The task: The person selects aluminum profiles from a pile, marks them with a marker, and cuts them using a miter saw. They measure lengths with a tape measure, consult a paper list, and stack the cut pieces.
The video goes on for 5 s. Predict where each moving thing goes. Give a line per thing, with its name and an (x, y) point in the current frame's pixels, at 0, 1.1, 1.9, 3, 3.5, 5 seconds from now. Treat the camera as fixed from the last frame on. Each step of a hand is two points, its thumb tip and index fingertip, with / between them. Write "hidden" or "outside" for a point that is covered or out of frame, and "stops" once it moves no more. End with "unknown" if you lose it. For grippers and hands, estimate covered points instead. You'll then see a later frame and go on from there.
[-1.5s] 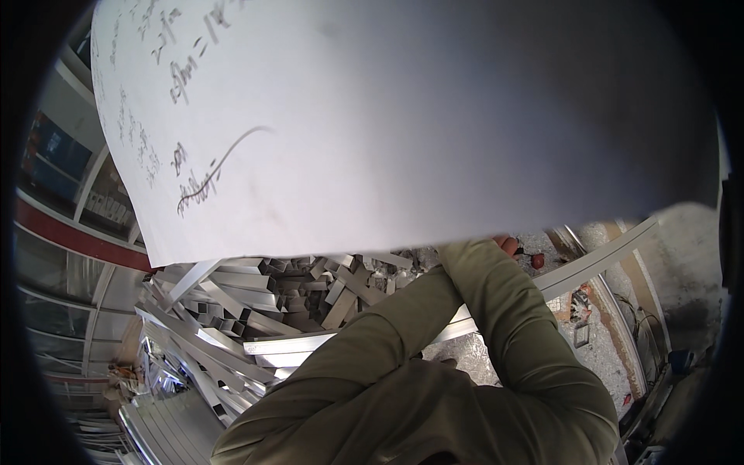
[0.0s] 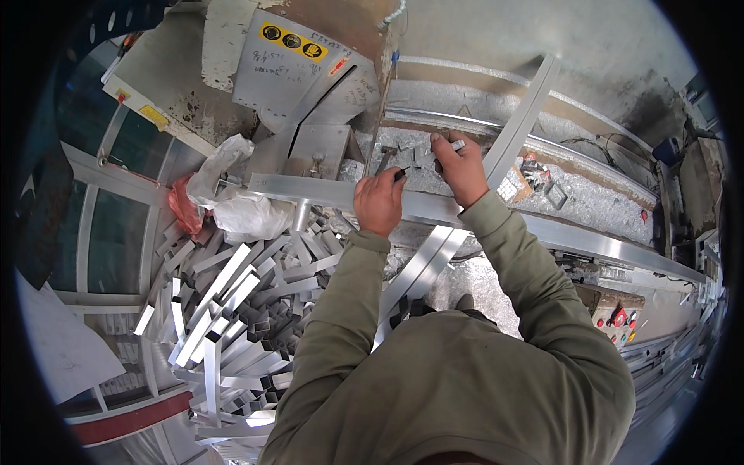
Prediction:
white marker with black cap: (432, 156) (601, 336) stops
long aluminum profile: (544, 230) (601, 250) (578, 285) (470, 209) (440, 83) (440, 83)
left hand: (403, 180)/(397, 171) (397, 221)/(404, 185) (287, 317)/(279, 293) (349, 353)/(336, 344) (381, 308)/(370, 283) (591, 281)/(597, 262)
right hand: (433, 137)/(434, 153) (601, 328)/(603, 334) (571, 288)/(565, 282) (449, 240)/(454, 246) (501, 299)/(504, 298) (536, 431)/(531, 433)

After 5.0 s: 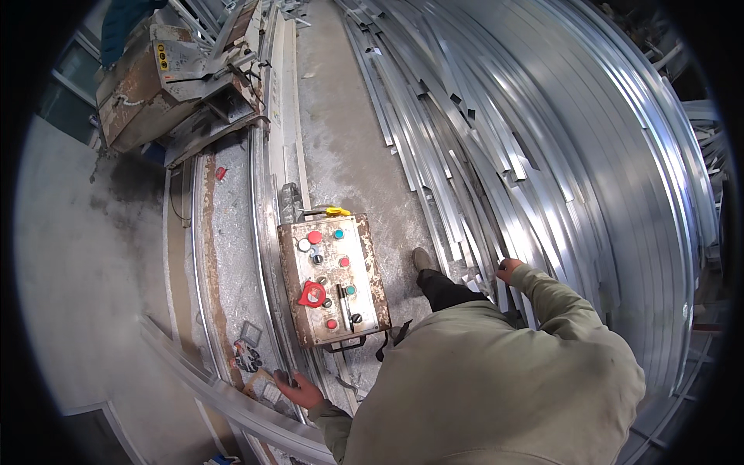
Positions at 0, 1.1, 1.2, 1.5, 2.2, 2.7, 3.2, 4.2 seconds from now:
shorter aluminum profile offcut: hidden (205, 27) (205, 27) (206, 27) (262, 24) (312, 51) (415, 38) (456, 66)
left hand: (294, 374)/(275, 371) (196, 93)/(200, 95) (196, 88)/(201, 89) (198, 81)/(201, 82) (283, 50)/(291, 53) (324, 42)/(326, 46) (359, 37)/(360, 42) (297, 149)/(294, 155)
right hand: (496, 274)/(500, 272) (378, 72)/(382, 70) (373, 69)/(378, 68) (361, 62)/(366, 63) (274, 42)/(281, 53) (387, 84)/(400, 72) (410, 86)/(425, 91) (456, 96)/(466, 95)

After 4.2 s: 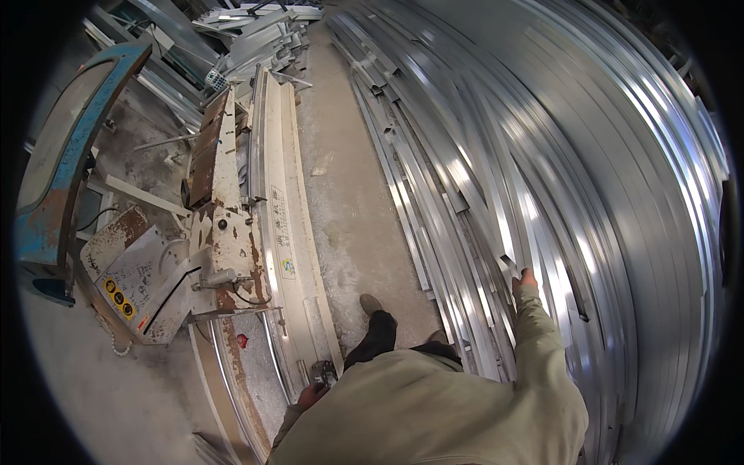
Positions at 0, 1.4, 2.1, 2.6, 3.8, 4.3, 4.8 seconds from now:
shorter aluminum profile offcut: (503, 177) (488, 155) (488, 155) (488, 155) (488, 155) hidden hidden
left hand: (327, 388)/(326, 386) (280, 228)/(279, 233) (256, 131)/(256, 134) (274, 86)/(274, 88) (271, 56)/(270, 59) (269, 54)/(268, 59) (277, 33)/(276, 37)
right hand: (513, 279)/(524, 272) (412, 170)/(419, 174) (360, 121)/(368, 125) (351, 82)/(357, 85) (348, 54)/(353, 56) (332, 30)/(335, 31) (332, 16)/(335, 18)

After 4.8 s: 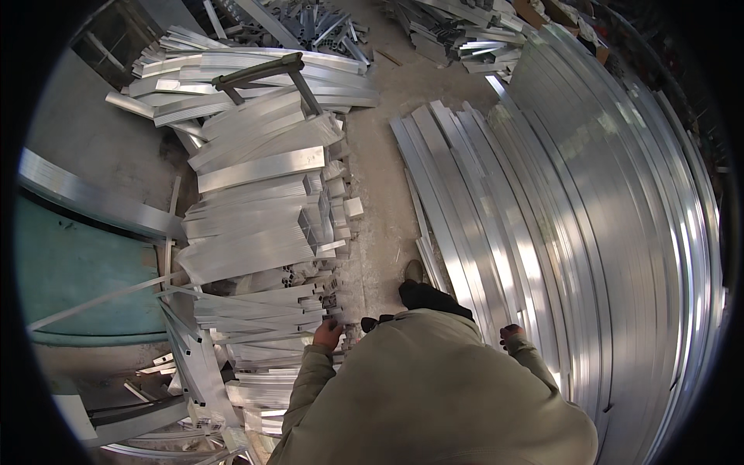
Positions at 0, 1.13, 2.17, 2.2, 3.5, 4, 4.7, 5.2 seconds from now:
left hand: (342, 326)/(335, 321) (334, 72)/(333, 73) (393, 19)/(390, 22) (396, 19)/(393, 22) (503, 26)/(501, 28) (519, 34)/(519, 37) stops
right hand: (500, 330)/(501, 331) (457, 135)/(459, 142) (465, 38)/(468, 44) (467, 41)/(469, 47) (494, 46)/(491, 51) (513, 36)/(510, 40) (504, 33)/(501, 37) (578, 54)/(580, 58)

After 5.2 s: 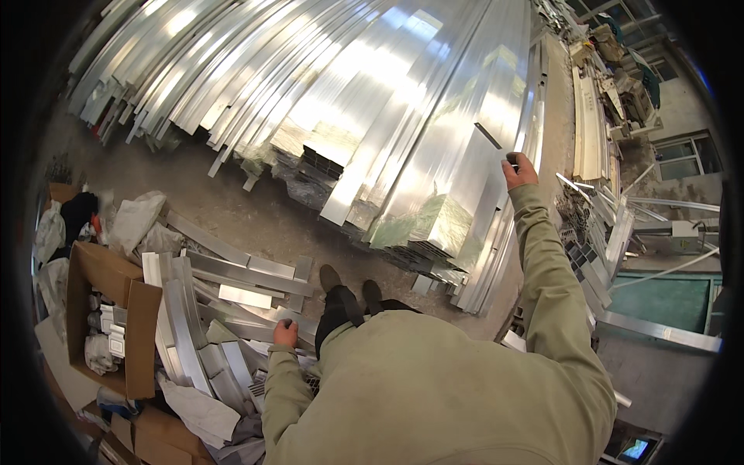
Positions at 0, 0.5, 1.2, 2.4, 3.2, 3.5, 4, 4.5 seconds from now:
dark utility knife blade: (487, 136) (493, 135) (390, 209) (292, 83) (320, 95) (348, 128) (371, 145) (359, 131)
left hand: (296, 321)/(290, 318) (298, 327)/(292, 327) (362, 221)/(357, 203) (283, 94)/(291, 96) (307, 107)/(307, 109) (328, 141)/(328, 144) (346, 140)/(348, 135) (355, 143)/(352, 140)
right hand: (504, 161)/(508, 156) (496, 133)/(502, 137) (398, 206)/(401, 202) (309, 105)/(312, 111) (323, 112)/(320, 118) (344, 141)/(341, 148) (368, 161)/(369, 167) (361, 144)/(364, 148)

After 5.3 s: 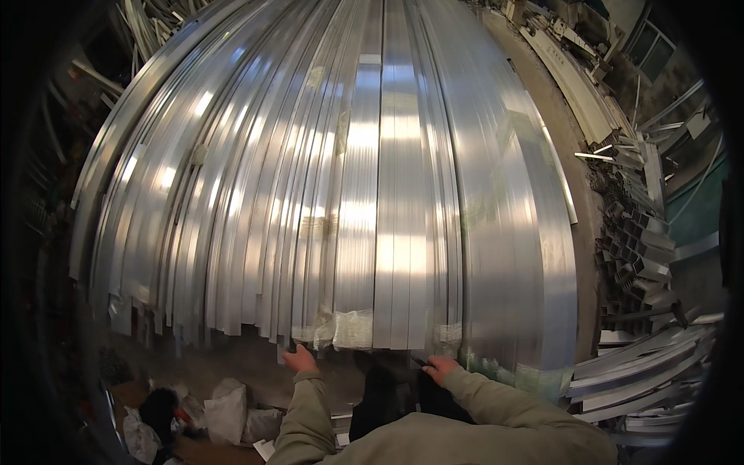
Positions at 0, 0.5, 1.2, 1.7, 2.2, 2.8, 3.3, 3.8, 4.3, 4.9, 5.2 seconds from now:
dark utility knife blade: (422, 363) (447, 280) (422, 123) (403, 97) (400, 95) (402, 113) (403, 132) (394, 172) (382, 196) (416, 332) (421, 360)
left hand: (299, 342)/(289, 342) (403, 274)/(399, 256) (415, 220)/(409, 203) (414, 221)/(409, 203) (414, 222)/(409, 206) (413, 220)/(409, 204) (413, 222)/(409, 205) (412, 225)/(406, 206) (415, 223)/(410, 204) (311, 393)/(295, 383) outside
right hand: (423, 369)/(429, 365) (445, 288)/(447, 294) (422, 126)/(426, 123) (406, 97)/(405, 96) (403, 97)/(402, 97) (398, 94)/(400, 97) (405, 135)/(404, 133) (402, 178)/(401, 172) (394, 207)/(391, 196) (431, 341)/(423, 324) (432, 365)/(427, 355)

